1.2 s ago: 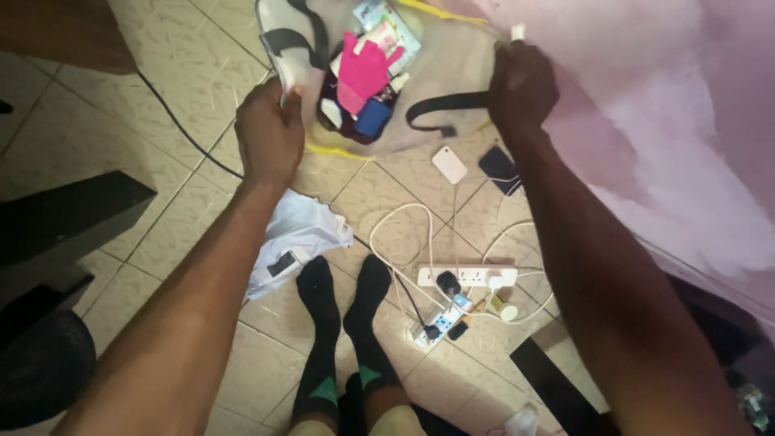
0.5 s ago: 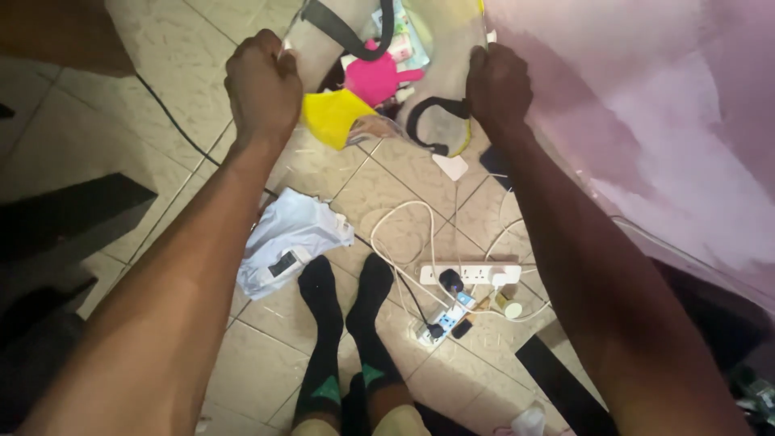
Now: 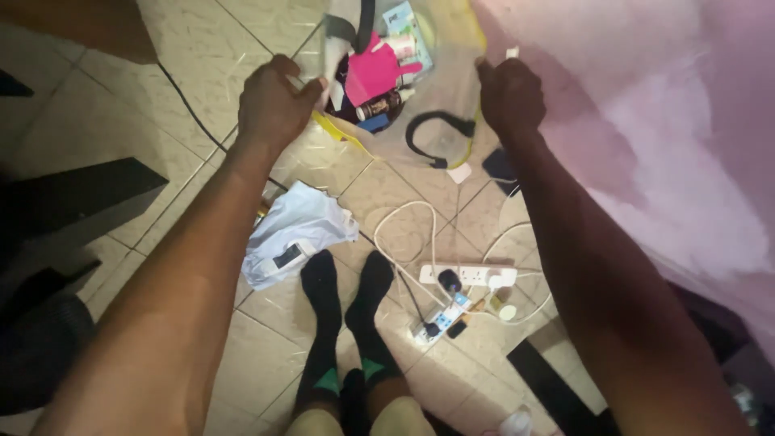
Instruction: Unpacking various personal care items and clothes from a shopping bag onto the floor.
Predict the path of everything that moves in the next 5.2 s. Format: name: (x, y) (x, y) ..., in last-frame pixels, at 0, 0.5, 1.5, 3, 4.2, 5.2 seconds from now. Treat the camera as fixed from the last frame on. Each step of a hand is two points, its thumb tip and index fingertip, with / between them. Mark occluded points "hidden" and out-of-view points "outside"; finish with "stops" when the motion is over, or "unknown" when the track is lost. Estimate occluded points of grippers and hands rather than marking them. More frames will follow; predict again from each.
translucent shopping bag with yellow trim and black handles: (397, 82) (378, 131) stops
cream white cloth: hidden (151, 427) (151, 427) (151, 427) outside (283, 205)
left hand: (323, 87)/(298, 76) (190, 150)/(88, 87) outside (179, 432)/(174, 432) outside (179, 305)/(186, 279)
right hand: (483, 64)/(497, 79) (334, 53)/outside outside outside/(102, 435) outside (352, 223)/(368, 199)

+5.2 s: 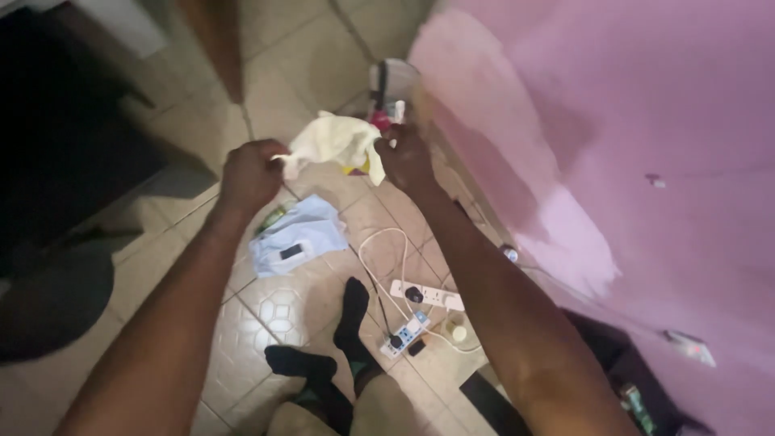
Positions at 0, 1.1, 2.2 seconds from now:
cream white cloth: (333, 143) (402, 115) (389, 135)
left hand: (280, 164)/(286, 153) (392, 105)/(391, 94) (268, 222)/(268, 218)
right hand: (375, 142)/(383, 135) (431, 108)/(444, 98) (345, 207)/(349, 197)

